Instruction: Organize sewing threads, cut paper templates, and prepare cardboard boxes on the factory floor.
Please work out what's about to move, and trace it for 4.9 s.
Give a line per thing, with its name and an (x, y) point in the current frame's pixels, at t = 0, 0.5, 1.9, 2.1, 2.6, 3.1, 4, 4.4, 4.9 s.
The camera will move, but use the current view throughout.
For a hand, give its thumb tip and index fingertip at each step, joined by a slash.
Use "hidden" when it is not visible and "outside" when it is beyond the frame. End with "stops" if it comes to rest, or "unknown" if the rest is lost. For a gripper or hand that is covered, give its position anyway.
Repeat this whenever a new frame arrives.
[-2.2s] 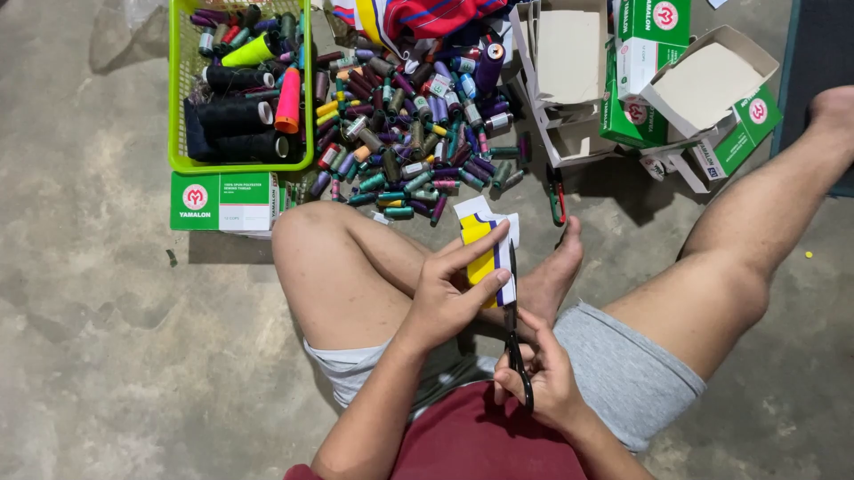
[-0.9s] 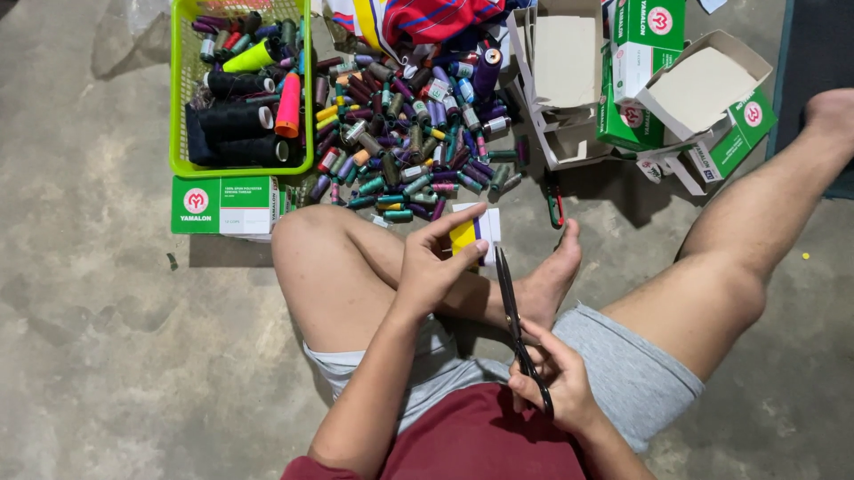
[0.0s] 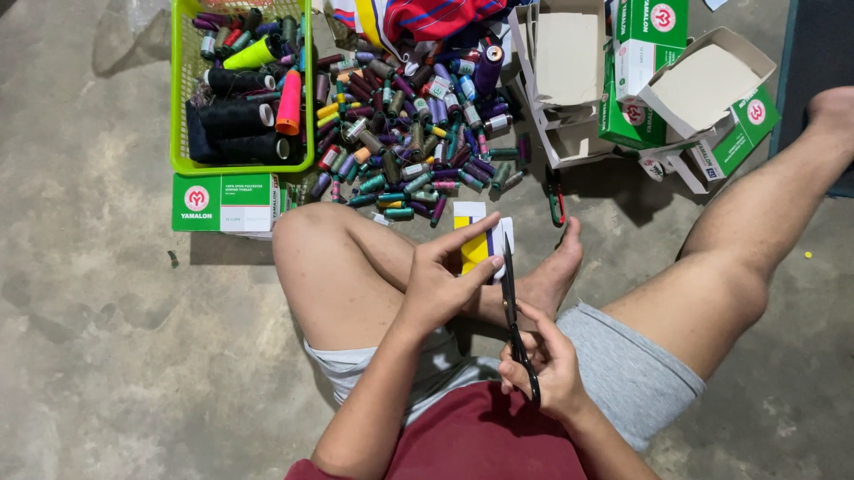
left hand: (501, 260)/(498, 217) (502, 264)/(497, 218) (498, 252)/(502, 220) (493, 250)/(496, 213) (502, 259)/(511, 233) (502, 269)/(505, 225) stops

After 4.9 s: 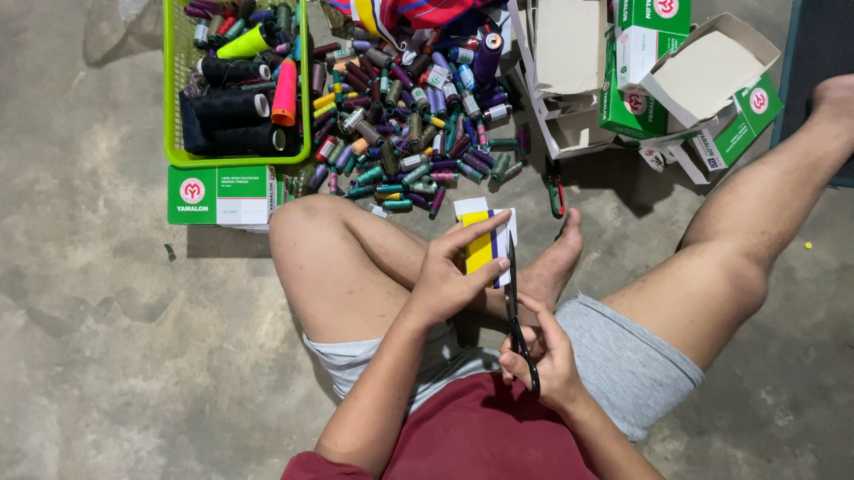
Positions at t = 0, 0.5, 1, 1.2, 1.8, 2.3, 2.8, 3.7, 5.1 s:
left hand: (507, 262)/(506, 215) (511, 269)/(511, 218) (512, 276)/(511, 213) (513, 278)/(513, 213) (515, 273)/(509, 210) (516, 274)/(513, 211) (516, 275)/(512, 213) (518, 278)/(515, 214) (498, 254)/(496, 201)
right hand: (498, 357)/(510, 295) (500, 355)/(513, 294) (500, 361)/(513, 298) (502, 361)/(514, 296) (501, 361)/(513, 297) (500, 359)/(515, 296) (499, 357)/(512, 297) (496, 354)/(515, 292) (509, 373)/(515, 311)

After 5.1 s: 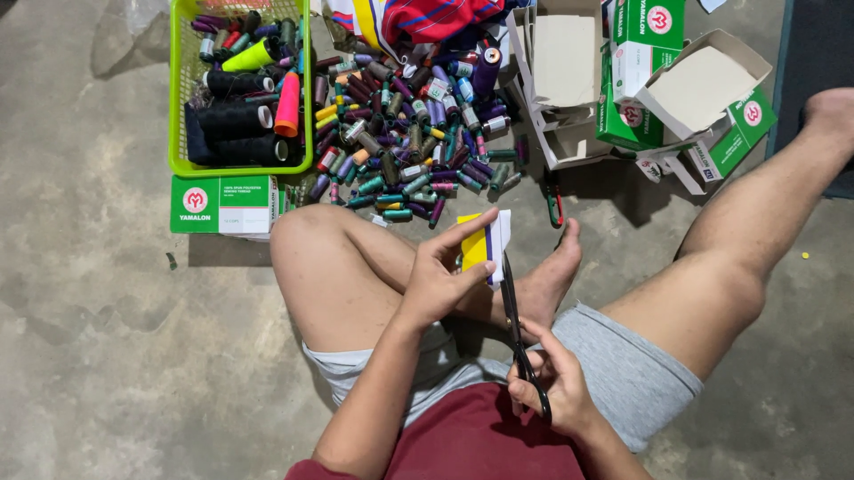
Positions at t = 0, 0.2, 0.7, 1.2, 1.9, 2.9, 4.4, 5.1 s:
left hand: (496, 264)/(494, 213) (498, 266)/(494, 212) (503, 269)/(502, 216) (507, 275)/(504, 215) (507, 276)/(506, 216) (486, 247)/(482, 207) (504, 275)/(499, 217) (506, 277)/(503, 217)
right hand: (508, 383)/(513, 320) (509, 383)/(514, 320) (505, 375)/(511, 309) (501, 371)/(513, 304) (495, 369)/(513, 304) (509, 378)/(517, 318) (495, 366)/(510, 303) (493, 363)/(510, 302)

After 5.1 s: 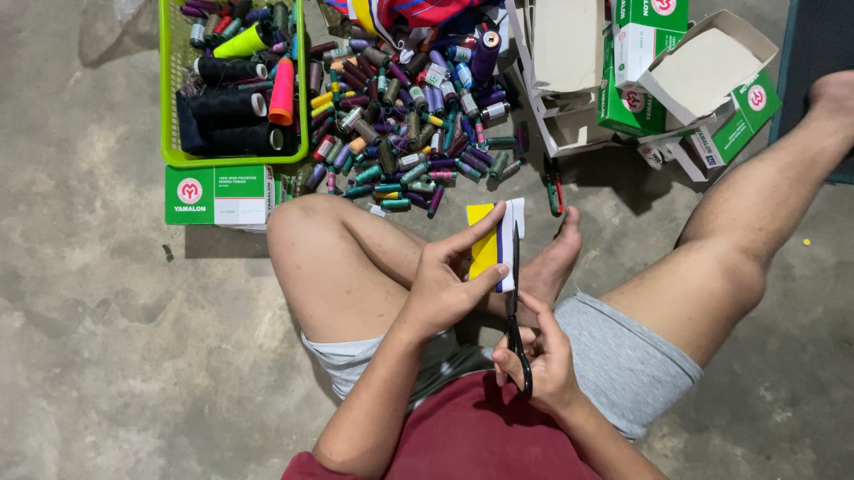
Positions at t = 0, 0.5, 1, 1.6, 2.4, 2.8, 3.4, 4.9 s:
left hand: (507, 267)/(503, 206) (507, 268)/(503, 207) (506, 265)/(503, 207) (501, 270)/(512, 221) (505, 264)/(508, 218) (514, 275)/(511, 214) (518, 282)/(512, 211) (518, 286)/(516, 212)
right hand: (493, 354)/(511, 292) (491, 353)/(512, 293) (490, 349)/(511, 294) (514, 369)/(513, 308) (499, 370)/(505, 297) (502, 369)/(510, 296) (503, 368)/(510, 298) (494, 361)/(517, 298)

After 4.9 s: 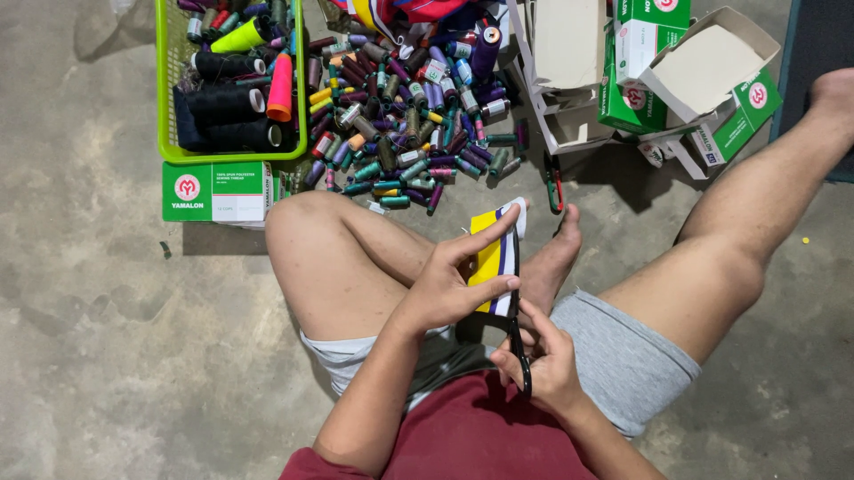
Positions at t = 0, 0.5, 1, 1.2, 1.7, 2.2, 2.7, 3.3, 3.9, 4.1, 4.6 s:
yellow, blue and white striped fabric piece: (496, 257) (487, 247) (473, 221) (476, 232) (485, 238) (491, 246) stops
left hand: (519, 283)/(516, 209) (490, 234)/(507, 209) (489, 242)/(491, 201) (490, 235)/(494, 208) (501, 256)/(498, 197) (510, 267)/(506, 204) stops
right hand: (494, 359)/(517, 295) (501, 364)/(513, 300) (503, 370)/(510, 305) (505, 371)/(508, 308) (506, 371)/(506, 304) (499, 371)/(506, 300) (495, 369)/(506, 299) (490, 368)/(508, 300) (488, 362)/(512, 299) (488, 362)/(511, 298) (487, 354)/(512, 295)

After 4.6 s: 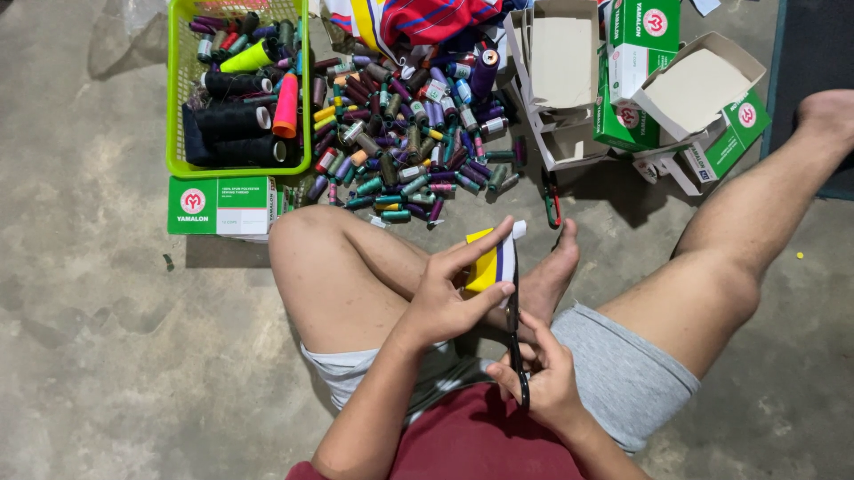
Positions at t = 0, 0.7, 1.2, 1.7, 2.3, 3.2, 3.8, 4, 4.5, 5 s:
yellow, blue and white striped fabric piece: (494, 260) (467, 228) (478, 241) (484, 250) (497, 266) (498, 266) (498, 266) (496, 265) (478, 240) (494, 258)
left hand: (512, 285)/(509, 220) (478, 240)/(490, 211) (487, 239)/(490, 210) (500, 267)/(505, 221) (511, 293)/(518, 228) (513, 296)/(523, 227) (513, 297)/(525, 225) (516, 288)/(523, 225) (495, 260)/(498, 217) (511, 296)/(513, 224)
right hand: (487, 367)/(511, 308) (506, 377)/(510, 320) (512, 387)/(523, 324) (509, 397)/(514, 325) (502, 388)/(515, 317) (496, 378)/(519, 318) (493, 373)/(520, 316) (495, 378)/(519, 315) (499, 390)/(511, 330) (501, 387)/(511, 324)

